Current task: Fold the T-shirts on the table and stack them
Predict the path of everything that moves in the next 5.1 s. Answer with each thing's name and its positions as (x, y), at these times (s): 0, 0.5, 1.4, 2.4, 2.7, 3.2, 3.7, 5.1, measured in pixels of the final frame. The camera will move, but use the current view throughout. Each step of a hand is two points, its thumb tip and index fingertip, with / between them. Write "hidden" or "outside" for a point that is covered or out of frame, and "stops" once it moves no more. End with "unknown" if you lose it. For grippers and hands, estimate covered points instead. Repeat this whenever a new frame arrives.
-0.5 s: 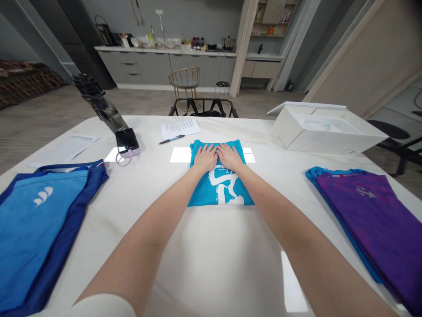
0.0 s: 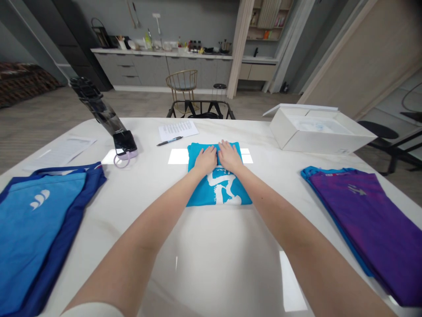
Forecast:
turquoise T-shirt with white print: (218, 174) (218, 174) (219, 182) (221, 215) (234, 287) (233, 265) (235, 272) outside
left hand: (215, 154)/(217, 146) (214, 163)/(217, 157) (215, 196)/(214, 179) (186, 234)/(189, 232) outside (208, 205)/(201, 186) (203, 203)/(200, 193) outside
right hand: (220, 151)/(220, 143) (223, 159)/(222, 152) (223, 194)/(225, 178) (255, 230)/(263, 236) outside (249, 206)/(252, 186) (256, 205)/(254, 182) outside

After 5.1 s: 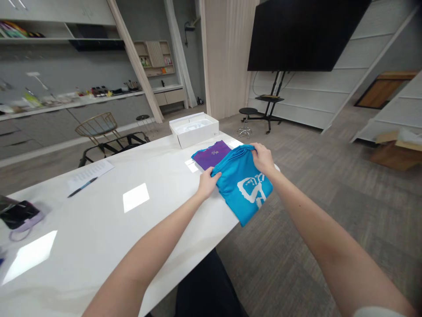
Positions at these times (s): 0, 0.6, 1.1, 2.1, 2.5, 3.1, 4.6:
turquoise T-shirt with white print: (245, 183) (219, 164) (217, 162) hidden hidden hidden hidden
black smartphone with lilac strap: (20, 214) (20, 214) (20, 214) (16, 210) (8, 214) stops
left hand: (220, 172)/(219, 173) (198, 157)/(196, 149) (162, 184)/(167, 179) unknown
right hand: (253, 149)/(247, 147) (217, 144)/(219, 139) (181, 164)/(182, 166) (9, 208)/(22, 212) outside/(5, 213) outside/(3, 216) (4, 219)/outside

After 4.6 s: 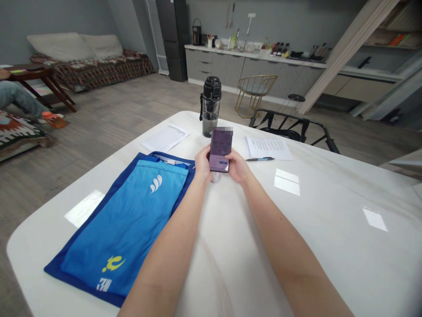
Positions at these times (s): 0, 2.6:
right hand: (225, 156)/(220, 147) (233, 146)/(226, 147)

